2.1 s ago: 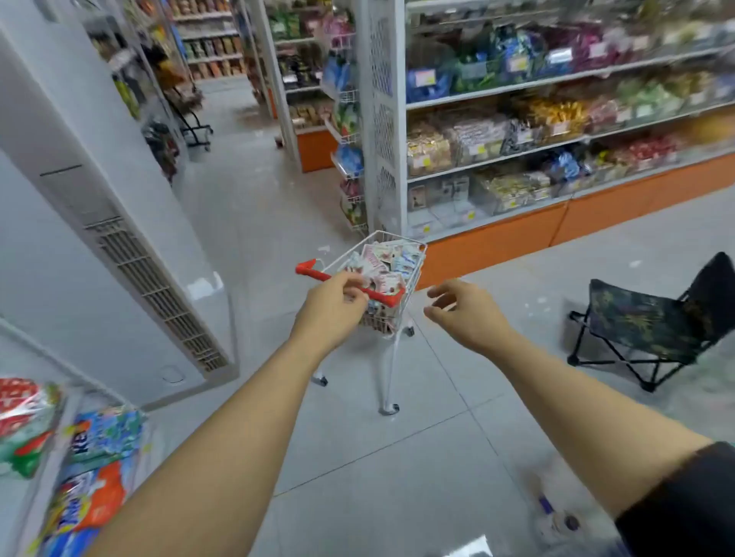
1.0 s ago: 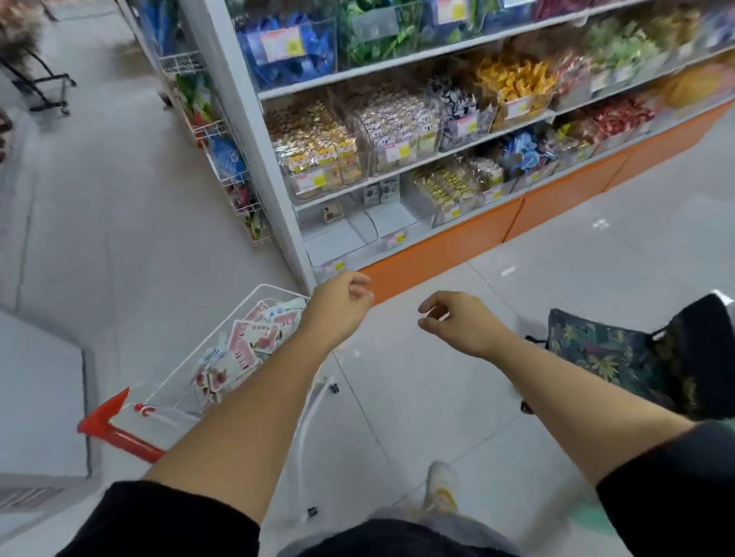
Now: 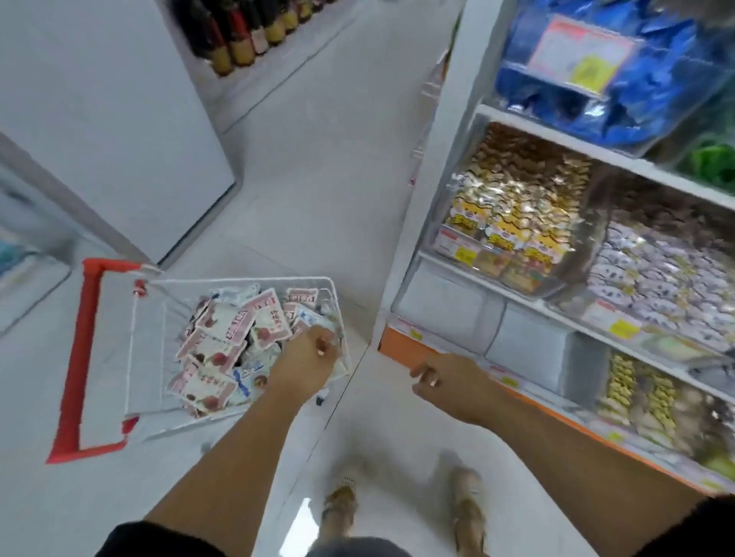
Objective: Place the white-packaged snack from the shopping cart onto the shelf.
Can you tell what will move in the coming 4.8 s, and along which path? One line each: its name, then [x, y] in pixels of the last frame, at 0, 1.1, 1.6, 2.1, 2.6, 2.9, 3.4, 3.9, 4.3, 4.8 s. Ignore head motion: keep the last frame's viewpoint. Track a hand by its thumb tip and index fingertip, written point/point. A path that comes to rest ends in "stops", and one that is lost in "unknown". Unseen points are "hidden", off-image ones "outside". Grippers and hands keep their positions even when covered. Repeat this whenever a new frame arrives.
small wire shopping cart with red handle: [224, 354] [275, 369] [325, 411] [350, 437] [360, 458] stops
white and blue snack packet: hidden [336, 387] [336, 387] [388, 379] [434, 353] [509, 354] [582, 359] [562, 361] [562, 331] [561, 308]
left hand: [329, 348]/[336, 345] [322, 408]/[321, 396] [382, 441]/[384, 426] [392, 418]/[383, 417] [428, 392]/[411, 376] [505, 362]/[504, 348] [573, 360]/[575, 350] [556, 361]/[554, 352] [556, 332]/[557, 320] [555, 309]/[547, 298]
right hand: [412, 389]/[411, 381] [366, 391]/[355, 391] [422, 388]/[416, 384] [390, 396]/[387, 387] [447, 366]/[449, 356] [517, 358]/[518, 351] [590, 367]/[598, 348] [593, 382]/[595, 358] [602, 375]/[594, 368] [605, 370]/[598, 368]

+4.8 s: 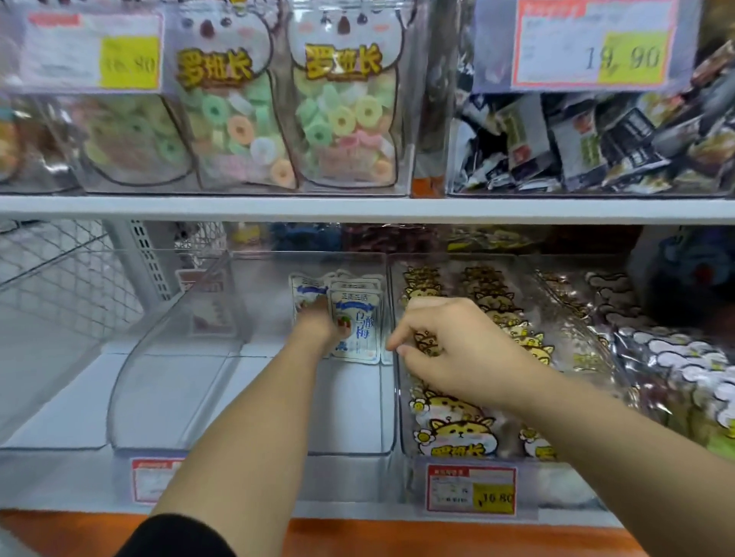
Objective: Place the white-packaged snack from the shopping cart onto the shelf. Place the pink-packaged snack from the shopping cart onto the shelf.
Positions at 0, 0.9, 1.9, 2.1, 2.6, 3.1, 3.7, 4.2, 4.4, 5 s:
pink and white snack packet: hidden outside outside outside outside [12, 357] [165, 318] [197, 322] [199, 323] [124, 371]
left hand: [347, 329]/[335, 322] [151, 382]/[164, 357] outside outside outside [75, 357]/[69, 348] [172, 314]/[173, 311] [191, 320]/[188, 318] [197, 317]/[185, 309] [109, 336]/[114, 311]
right hand: [397, 349]/[386, 354] [240, 381]/[230, 376] outside outside outside [79, 325]/[66, 295] [175, 310]/[183, 317] [174, 310]/[180, 321] [177, 311]/[183, 321] [103, 331]/[100, 333]

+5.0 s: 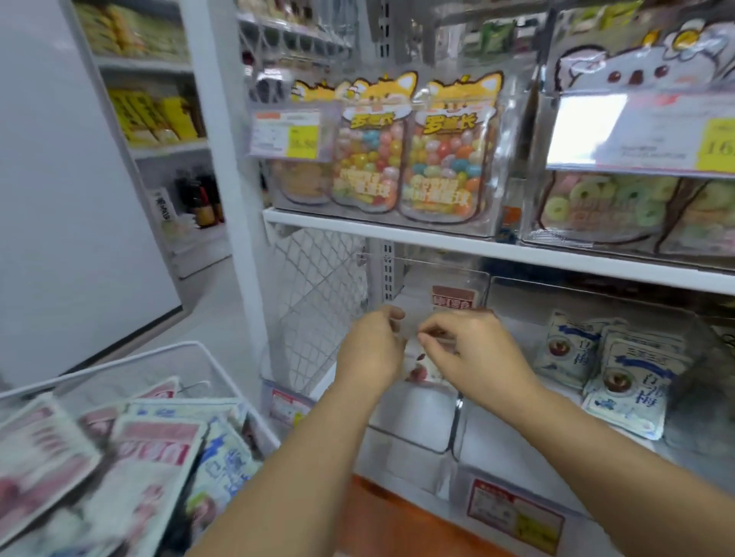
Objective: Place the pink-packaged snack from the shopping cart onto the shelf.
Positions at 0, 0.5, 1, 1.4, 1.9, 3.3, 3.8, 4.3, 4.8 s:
pink and white snack packet: [140, 477] [142, 475] [145, 474] [144, 477] [304, 355] [430, 372] [434, 343] [446, 338] [444, 336]
left hand: [399, 337]/[398, 315] [253, 393]/[265, 358] [84, 505]/[120, 452] [95, 494]/[125, 451] [320, 366]/[305, 327] [437, 374]/[428, 373] [435, 352]/[442, 332] [443, 341]/[436, 323] [452, 347]/[444, 338]
right hand: [422, 340]/[416, 341] [286, 390]/[277, 395] [160, 469]/[191, 393] [184, 436]/[182, 404] [348, 322]/[337, 314] [467, 326]/[457, 330] stops

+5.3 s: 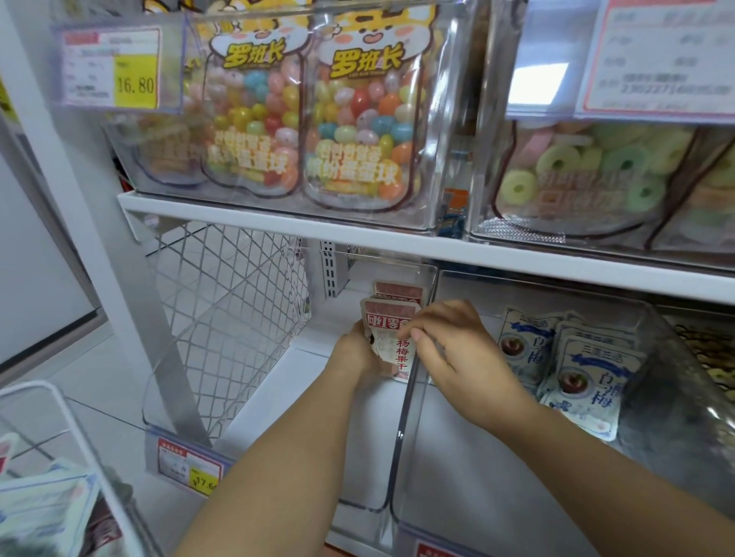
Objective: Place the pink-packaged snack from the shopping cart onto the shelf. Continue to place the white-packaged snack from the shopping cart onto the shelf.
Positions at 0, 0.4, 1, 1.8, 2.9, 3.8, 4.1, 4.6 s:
white and blue snack packet: [44, 515] [44, 515] [44, 515] [60, 495] [536, 381] [548, 384] [569, 394] [578, 373]
left hand: [405, 369]/[377, 341] [392, 364]/[356, 328] [161, 410]/[167, 354] outside [554, 407]/[545, 398] [569, 409]/[537, 376] [579, 418]/[552, 378] outside/[177, 495]
right hand: [418, 332]/[400, 339] [408, 330]/[396, 334] [184, 395]/[174, 378] outside/[33, 518] [649, 420]/[646, 388] [652, 412]/[632, 379] [650, 414]/[640, 374] [241, 513]/[237, 478]

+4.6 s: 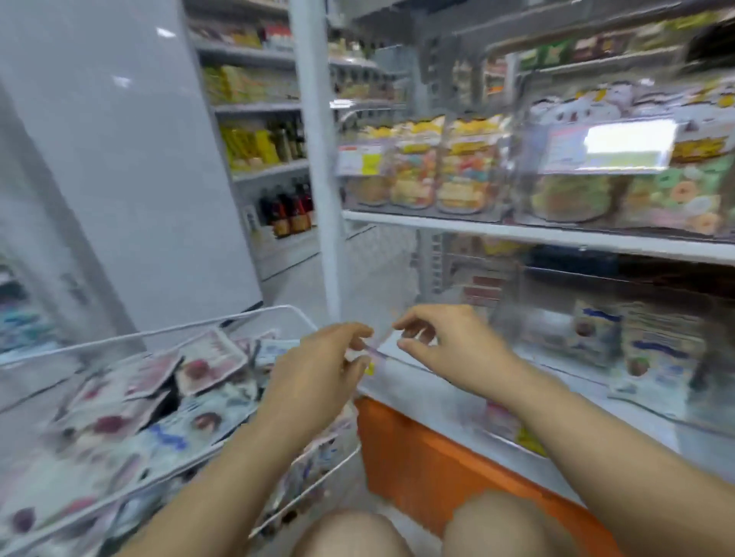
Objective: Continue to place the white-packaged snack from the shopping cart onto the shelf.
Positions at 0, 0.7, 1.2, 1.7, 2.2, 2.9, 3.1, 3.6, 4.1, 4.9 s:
white and blue snack packet: [276, 354] [279, 359] [335, 315] [523, 316] [639, 368] [647, 388] [648, 389] [648, 397] [641, 403] [642, 370]
left hand: [366, 359]/[373, 333] [265, 380]/[267, 355] [313, 350]/[304, 320] [517, 326]/[499, 304] [640, 374]/[607, 355] [642, 401]/[613, 374] [646, 405]/[614, 374] [633, 394]/[609, 354] [547, 357]/[543, 331] [556, 382]/[555, 361]
right hand: [399, 345]/[396, 334] [280, 398]/[291, 341] [331, 334]/[341, 322] [524, 327]/[514, 310] [696, 365]/[691, 350] [694, 355]/[689, 334] [692, 355]/[689, 335] [689, 358]/[684, 334] [638, 416]/[623, 406] [632, 413]/[603, 383]

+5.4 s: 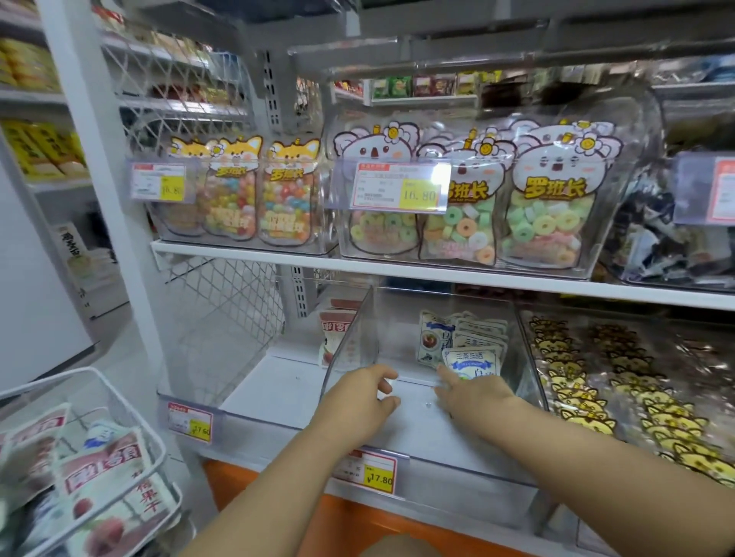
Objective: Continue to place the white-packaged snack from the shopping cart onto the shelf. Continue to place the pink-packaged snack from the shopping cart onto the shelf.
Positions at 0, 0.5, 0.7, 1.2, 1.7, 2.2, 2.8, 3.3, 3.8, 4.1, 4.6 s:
pink and white snack packet: [113, 494] [113, 494] [113, 494] [120, 490] [119, 391] [288, 334] [331, 340] [334, 334] [334, 333] [328, 340] [296, 365]
left hand: [398, 397]/[398, 373] [137, 437]/[151, 389] outside outside [130, 426]/[123, 371] [297, 354]/[286, 345] [329, 365]/[336, 362] [334, 346]/[332, 348] [341, 361]/[320, 343] [325, 366]/[311, 335] [33, 490]/[54, 433]
right hand: [474, 400]/[438, 382] [192, 419]/[185, 395] [65, 474]/[61, 447] [109, 514]/[113, 454] [113, 392]/[130, 372] [333, 347]/[334, 332] [331, 349]/[334, 334] [331, 351]/[334, 335] [331, 350]/[332, 335] [331, 354]/[332, 330] [102, 456]/[103, 440]

